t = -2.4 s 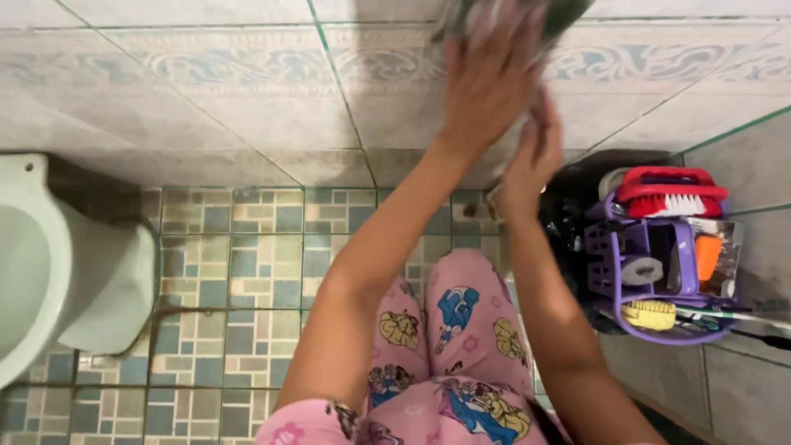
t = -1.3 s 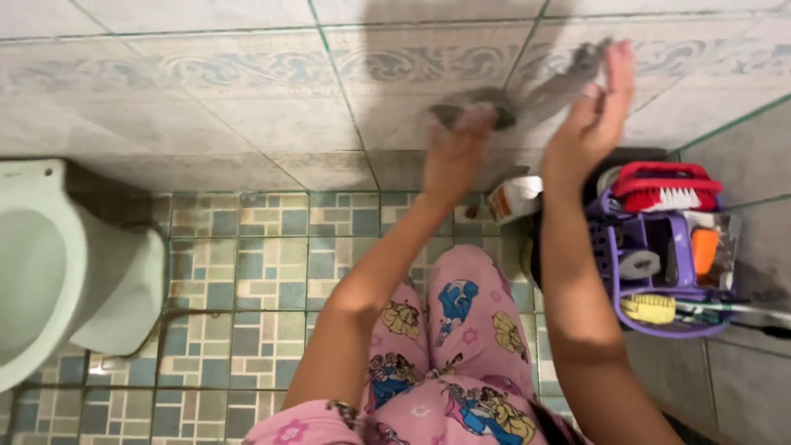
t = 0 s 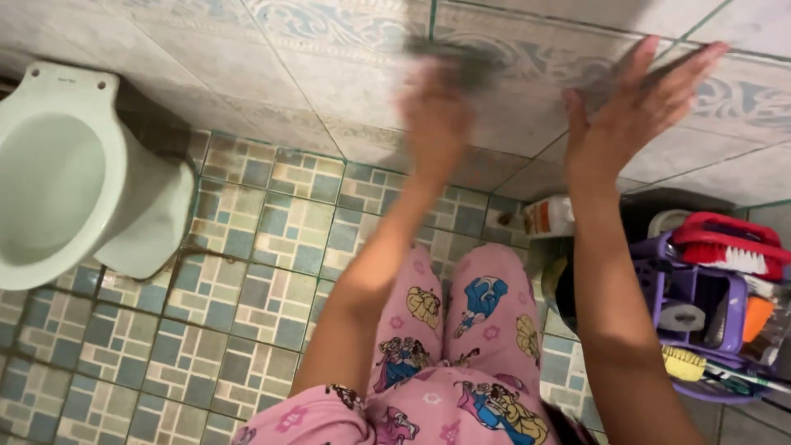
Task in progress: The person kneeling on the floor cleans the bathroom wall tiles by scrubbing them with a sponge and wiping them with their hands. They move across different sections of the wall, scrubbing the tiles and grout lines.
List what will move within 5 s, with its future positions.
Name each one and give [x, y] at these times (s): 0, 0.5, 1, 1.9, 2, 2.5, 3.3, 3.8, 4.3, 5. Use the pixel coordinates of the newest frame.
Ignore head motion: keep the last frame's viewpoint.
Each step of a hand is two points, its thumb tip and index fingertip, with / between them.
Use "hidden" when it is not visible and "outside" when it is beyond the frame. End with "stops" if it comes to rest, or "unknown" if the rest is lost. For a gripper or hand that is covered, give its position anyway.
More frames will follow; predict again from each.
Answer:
dark green scouring pad: [450, 64] [413, 100] [417, 126] [438, 119] [450, 122] [454, 108] [397, 60] [428, 35] [429, 21] outside
left hand: [468, 103]/[447, 68] [437, 117]/[401, 101] [433, 122]/[436, 120] [438, 121]/[406, 114] [466, 133]/[427, 120] [475, 129]/[433, 101] [439, 87]/[397, 62] [462, 79]/[414, 27] [448, 71]/[420, 19] [358, 20]/outside
right hand: [572, 101]/[651, 52] [552, 104]/[631, 57] [543, 99]/[625, 51] [539, 92]/[633, 47] [504, 75]/[601, 32] [533, 88]/[651, 56] [530, 74]/[652, 34] [532, 70]/[657, 30] [478, 58]/[564, 17] [465, 69]/[559, 27]

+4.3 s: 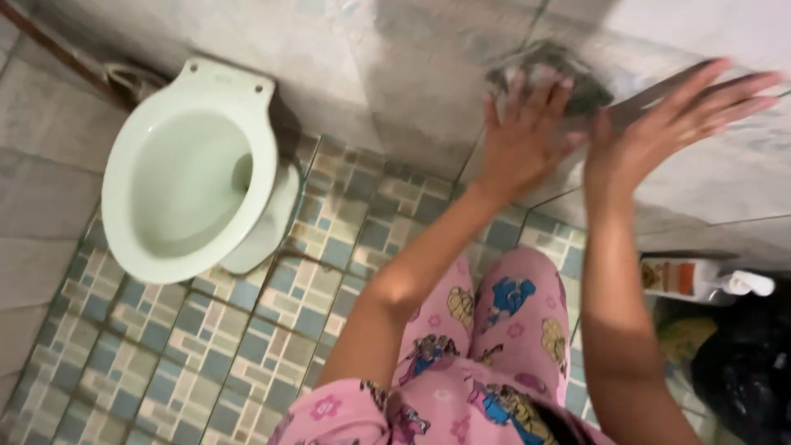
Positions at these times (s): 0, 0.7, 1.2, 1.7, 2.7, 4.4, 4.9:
dark green scouring pad: [548, 78] [393, 35] [510, 59] [498, 85] [401, 74] [408, 37] [350, 11]
left hand: [559, 124]/[540, 76] [480, 76]/[429, 42] [531, 107]/[516, 67] [516, 122]/[485, 87] [423, 110]/[381, 88] [449, 84]/[404, 44] [409, 67]/[349, 37]
right hand: [595, 115]/[708, 87] [581, 125]/[704, 98] [576, 119]/[692, 91] [565, 128]/[673, 97] [591, 142]/[633, 128] [560, 124]/[628, 100] [567, 132]/[666, 105]

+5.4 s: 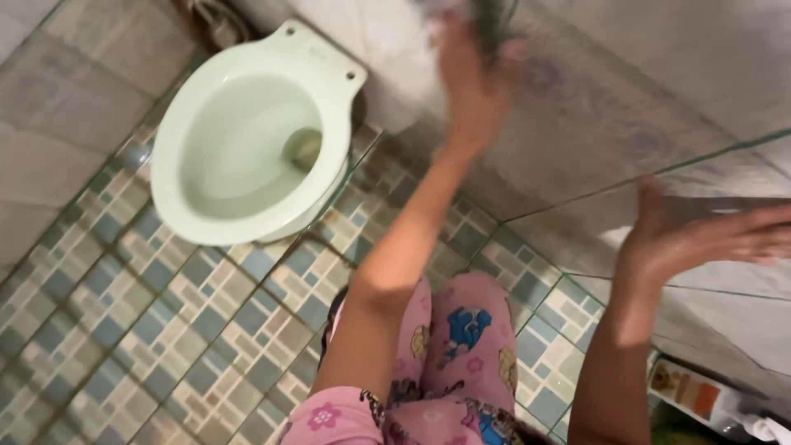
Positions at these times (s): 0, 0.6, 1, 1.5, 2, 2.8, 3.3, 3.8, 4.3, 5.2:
dark green scouring pad: [467, 17] [396, 57] outside outside outside outside [464, 74] [468, 118] [436, 129] [458, 165]
left hand: [502, 66]/[451, 34] [422, 57]/[387, 48] [433, 40]/outside [373, 34]/[350, 25] [407, 37]/[377, 19] [503, 27]/outside [474, 42]/[452, 11] [470, 127]/[470, 123] [437, 123]/[447, 126] [465, 159]/[475, 157]
right hand: [649, 197]/[777, 221] [666, 204]/[688, 213] [660, 207]/[663, 215] unknown

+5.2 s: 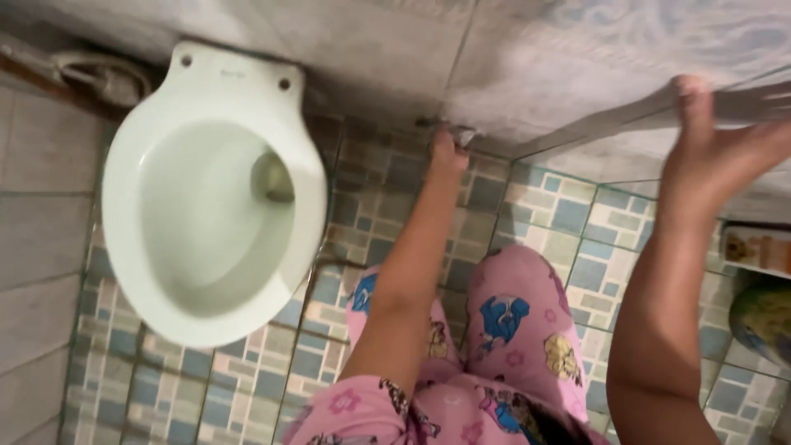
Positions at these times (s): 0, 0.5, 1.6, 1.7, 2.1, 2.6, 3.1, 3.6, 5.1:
dark green scouring pad: [449, 129] [436, 134] [534, 111] [548, 129] [522, 142] [552, 144] [561, 151] [651, 156] [650, 179]
left hand: [454, 120]/[463, 110] [438, 121]/[445, 116] [512, 110]/[502, 103] [525, 109]/[514, 96] [527, 109]/[508, 106] [528, 103]/[505, 107] [580, 117]/[538, 104] [576, 104]/[540, 101] [608, 129]/[568, 127]
right hand: [683, 111]/[790, 91] [662, 116]/outside [524, 117]/[539, 120] [548, 135]/[562, 135] [514, 163]/[516, 153] [540, 155]/[553, 148] [542, 157]/[551, 149] [672, 165]/[661, 158] [654, 179]/[644, 185]

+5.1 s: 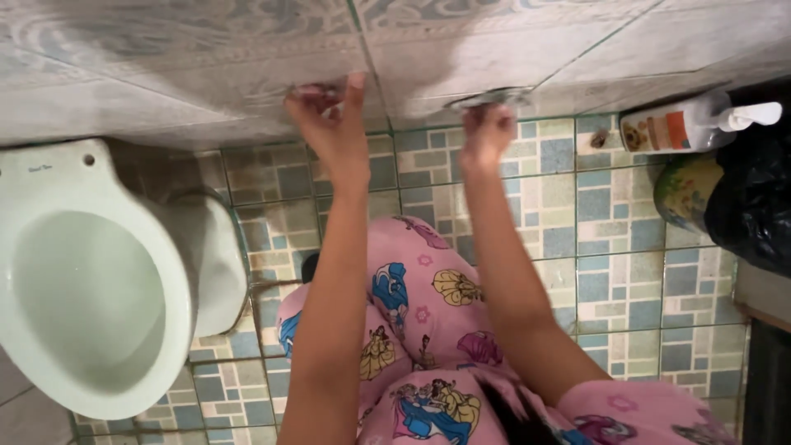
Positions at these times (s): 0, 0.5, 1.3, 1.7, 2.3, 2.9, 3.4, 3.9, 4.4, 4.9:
dark green scouring pad: [489, 101] [504, 97] [591, 72] [566, 88] [579, 77] outside hidden hidden hidden hidden
left hand: [357, 83]/[322, 94] [356, 76]/[319, 89] [363, 60]/[321, 75] [367, 71]/[329, 83] [378, 64]/[338, 77] [344, 54]/[316, 50] outside unknown
right hand: [493, 100]/[486, 109] [523, 92]/[504, 83] [625, 65]/[628, 62] [603, 76]/[606, 71] [568, 81]/[595, 78] outside unknown

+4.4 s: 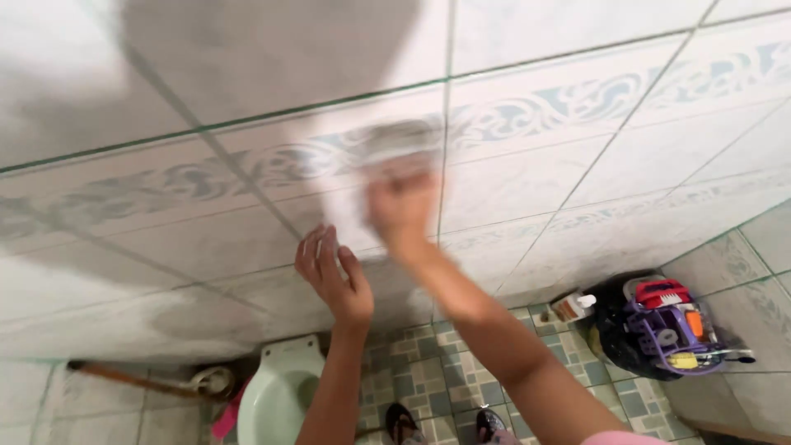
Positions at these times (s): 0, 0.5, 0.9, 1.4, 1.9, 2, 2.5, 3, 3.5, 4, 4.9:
dark green scouring pad: [398, 148] [400, 83] [410, 108] [495, 67] [693, 48] outside [700, 149] [670, 193] outside [718, 126] [514, 183]
left hand: [340, 246]/[330, 226] [355, 225]/[348, 202] [404, 211]/[396, 177] [429, 188]/[408, 149] [439, 185]/[409, 147] [445, 185]/[413, 146] [510, 205]/[488, 160] [608, 233]/[596, 184] [619, 249]/[613, 202] [491, 224]/[458, 179] [460, 218]/[418, 167]
right hand: [412, 169]/[449, 147] [413, 101]/[428, 93] [409, 130]/[423, 104] [488, 117]/[488, 96] [616, 106]/[662, 56] [688, 126]/[775, 80] [704, 146]/[765, 111] [622, 210]/[695, 181] [726, 215]/outside [630, 149]/[705, 121] [512, 166]/[550, 131]

